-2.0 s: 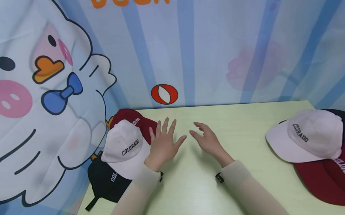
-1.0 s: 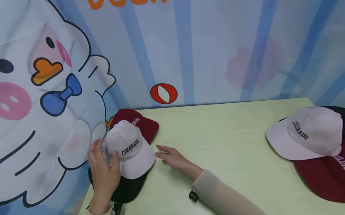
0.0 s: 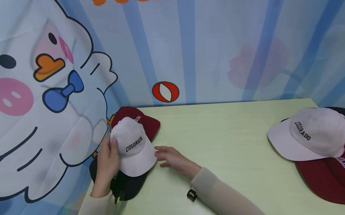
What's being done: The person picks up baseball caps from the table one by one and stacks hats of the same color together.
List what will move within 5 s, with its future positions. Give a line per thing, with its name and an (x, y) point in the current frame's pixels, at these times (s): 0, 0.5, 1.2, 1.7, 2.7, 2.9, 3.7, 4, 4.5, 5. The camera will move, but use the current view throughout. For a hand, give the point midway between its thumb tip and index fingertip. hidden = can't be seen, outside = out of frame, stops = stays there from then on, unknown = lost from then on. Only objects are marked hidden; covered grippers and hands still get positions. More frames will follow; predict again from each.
pale pink COLORADO cap: (132, 146) (149, 138) (175, 131) (180, 130) (179, 128) stops
black COLORADO cap: (124, 184) (124, 184) (124, 184) (124, 184) (124, 184) (124, 184) (124, 184) (124, 184) (124, 184) (119, 171)
left hand: (121, 136) (136, 124) (164, 113) (169, 113) (167, 112) (166, 112) (163, 115) (157, 126) (130, 143) (102, 154)
right hand: (156, 148) (169, 133) (190, 129) (195, 128) (192, 129) (192, 129) (185, 133) (175, 139) (154, 155) (147, 163)

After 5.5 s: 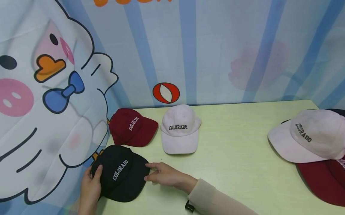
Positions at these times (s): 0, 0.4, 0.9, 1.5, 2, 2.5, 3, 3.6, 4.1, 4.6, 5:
black COLORADO cap: (120, 172) (123, 166) (142, 156) (182, 147) (203, 142) (220, 136) (227, 131) (221, 130) (218, 130) stops
left hand: (104, 159) (108, 151) (127, 136) (171, 123) (192, 119) (202, 109) (207, 108) (202, 111) (200, 113) (199, 113) (193, 115)
right hand: (147, 167) (150, 162) (166, 141) (192, 120) (211, 120) (228, 112) (234, 110) (228, 110) stops

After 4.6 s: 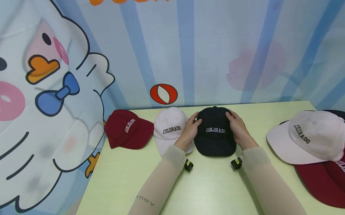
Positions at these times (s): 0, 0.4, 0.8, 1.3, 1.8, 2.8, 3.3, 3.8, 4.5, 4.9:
dark red COLORADO cap: (128, 128) (128, 128) (128, 128) (128, 128) (128, 128) (125, 130) (122, 127) (148, 133) (184, 146) (199, 150)
left hand: (197, 114) (191, 116) (177, 122) (146, 130) (114, 134) (115, 124) (112, 120) (135, 121) (173, 126) (185, 127)
right hand: (223, 110) (225, 111) (207, 116) (170, 134) (152, 140) (147, 145) (150, 142) (170, 115) (191, 118) (208, 122)

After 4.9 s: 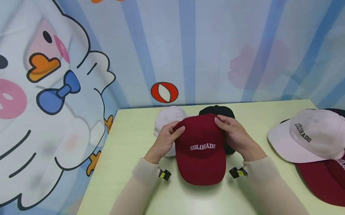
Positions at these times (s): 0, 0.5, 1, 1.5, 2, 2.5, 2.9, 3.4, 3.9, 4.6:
dark red COLORADO cap: (201, 148) (220, 145) (252, 134) (265, 128) (260, 128) (251, 126) (245, 127) stops
left hand: (186, 126) (204, 123) (220, 114) (235, 111) (238, 113) (234, 113) (231, 113) (235, 113) (254, 119) (269, 136)
right hand: (209, 121) (229, 117) (262, 106) (272, 100) (263, 102) (254, 102) (249, 103) (256, 103) (277, 108) (333, 117)

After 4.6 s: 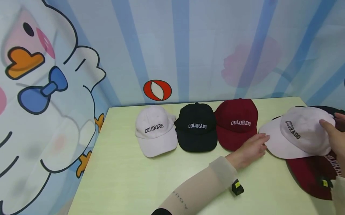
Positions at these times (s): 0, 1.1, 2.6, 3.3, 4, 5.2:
pale pink COLORADO cap: (298, 132) (303, 126) (231, 134) (191, 143) (158, 134) (154, 132)
left hand: (260, 134) (262, 136) (209, 101) (172, 118) (138, 111) (135, 114)
right hand: (320, 115) (320, 110) (237, 108) (192, 114) (165, 109) (161, 124)

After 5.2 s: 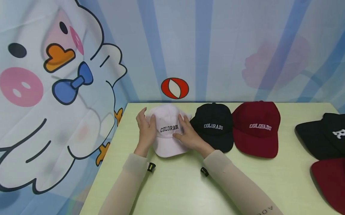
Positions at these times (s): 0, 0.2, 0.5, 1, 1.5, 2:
left hand: (152, 111) (155, 113) (157, 115) (156, 115) (168, 110) (211, 117)

